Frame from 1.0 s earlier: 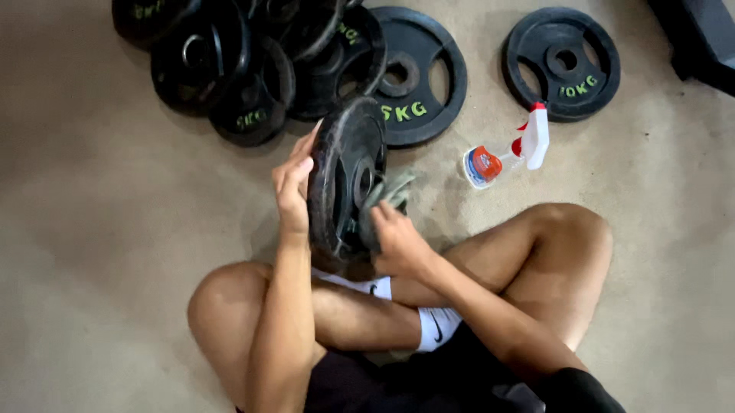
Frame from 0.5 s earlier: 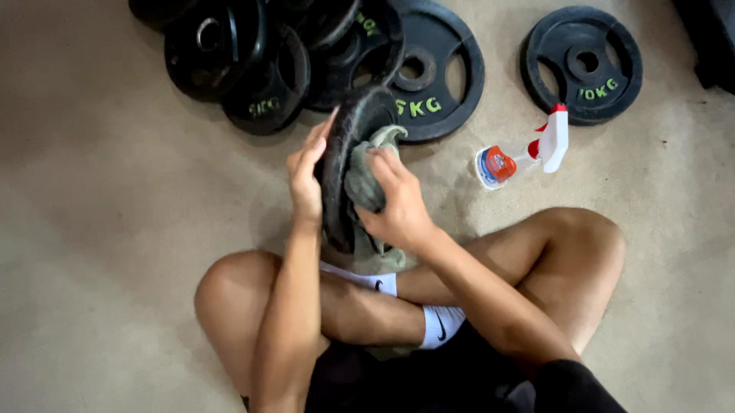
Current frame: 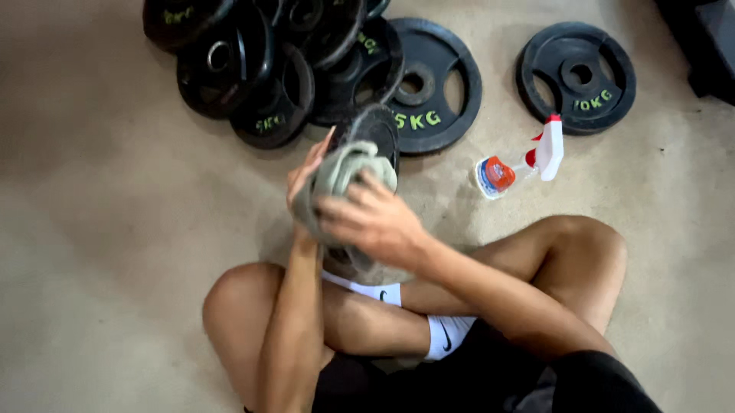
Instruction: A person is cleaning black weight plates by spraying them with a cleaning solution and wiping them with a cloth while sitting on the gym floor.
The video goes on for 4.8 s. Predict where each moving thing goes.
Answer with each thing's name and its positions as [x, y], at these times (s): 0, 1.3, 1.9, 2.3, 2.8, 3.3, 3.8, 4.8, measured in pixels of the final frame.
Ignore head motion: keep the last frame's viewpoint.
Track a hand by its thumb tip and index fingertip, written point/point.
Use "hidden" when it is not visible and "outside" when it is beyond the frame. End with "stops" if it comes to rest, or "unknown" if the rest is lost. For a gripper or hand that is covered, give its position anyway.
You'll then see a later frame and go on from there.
black weight plate: [359, 178] [364, 185] [362, 181] [353, 180] [357, 189] [349, 175] [350, 168] [358, 202]
gray-green cleaning cloth: [345, 184] [404, 137] [396, 141] [391, 138] [399, 237] [367, 188] [359, 225] [327, 80]
left hand: [314, 165]/[322, 143] [326, 165]/[331, 131] [327, 164]/[331, 128] [320, 168]/[322, 132] [324, 170]/[326, 131] [311, 166]/[310, 131] [301, 163]/[302, 128] [328, 169]/[333, 158]
right hand: [339, 212]/[324, 208] [387, 185]/[385, 156] [392, 182]/[389, 145] [391, 183]/[383, 140] [393, 281]/[384, 257] [371, 246]/[346, 207] [351, 288]/[344, 272] [351, 153]/[307, 126]

